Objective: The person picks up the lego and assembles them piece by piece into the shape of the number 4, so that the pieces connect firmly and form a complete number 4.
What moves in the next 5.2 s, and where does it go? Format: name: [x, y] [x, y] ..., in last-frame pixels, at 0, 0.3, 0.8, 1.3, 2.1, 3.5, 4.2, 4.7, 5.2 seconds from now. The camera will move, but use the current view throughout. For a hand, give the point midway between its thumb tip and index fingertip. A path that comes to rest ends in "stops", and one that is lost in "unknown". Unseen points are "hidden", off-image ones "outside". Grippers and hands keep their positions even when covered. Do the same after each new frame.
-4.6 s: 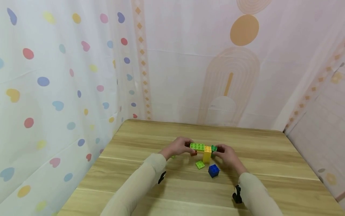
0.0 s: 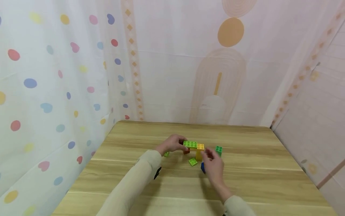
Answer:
small flat lime lego plate: [193, 161] [193, 161] [193, 161] [192, 161] [203, 147] [200, 145] stops
right hand: [195, 150] [183, 162] [185, 163] [184, 163] [195, 148] [193, 145] [195, 141] [213, 143] [210, 150]

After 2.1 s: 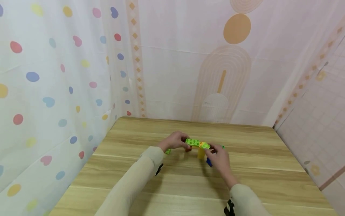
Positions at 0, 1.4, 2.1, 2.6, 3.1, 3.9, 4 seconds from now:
dark green lego brick: [223, 147] [223, 147] [223, 147] [223, 147] [220, 150] [219, 139] [217, 137]
right hand: [197, 146] [195, 143] [198, 139] [215, 142] [212, 148] [210, 137] [208, 135]

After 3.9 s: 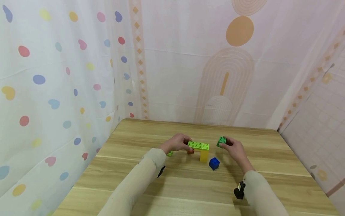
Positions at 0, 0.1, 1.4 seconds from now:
dark green lego brick: [222, 142] [220, 140] [206, 142]
right hand: [213, 139] [211, 138] [197, 142]

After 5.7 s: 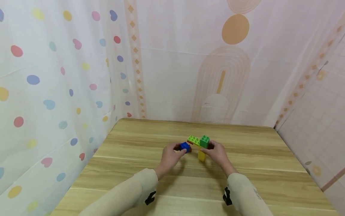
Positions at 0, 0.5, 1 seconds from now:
blue lego brick: [184, 147] [186, 136] [189, 137]
left hand: [177, 146] [177, 134] [180, 135]

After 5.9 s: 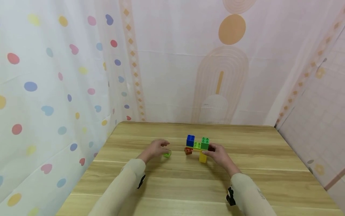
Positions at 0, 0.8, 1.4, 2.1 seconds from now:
lime green square lego brick: [167, 154] [164, 142] [186, 125] [204, 134]
left hand: [163, 146] [162, 142] [179, 125] [196, 133]

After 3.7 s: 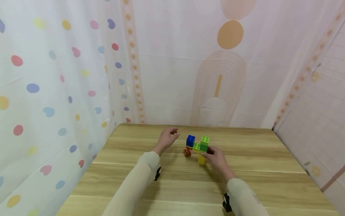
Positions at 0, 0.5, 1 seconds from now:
blue lego brick: [190, 141] [194, 136] [196, 136]
left hand: [172, 131] [177, 148] [179, 152]

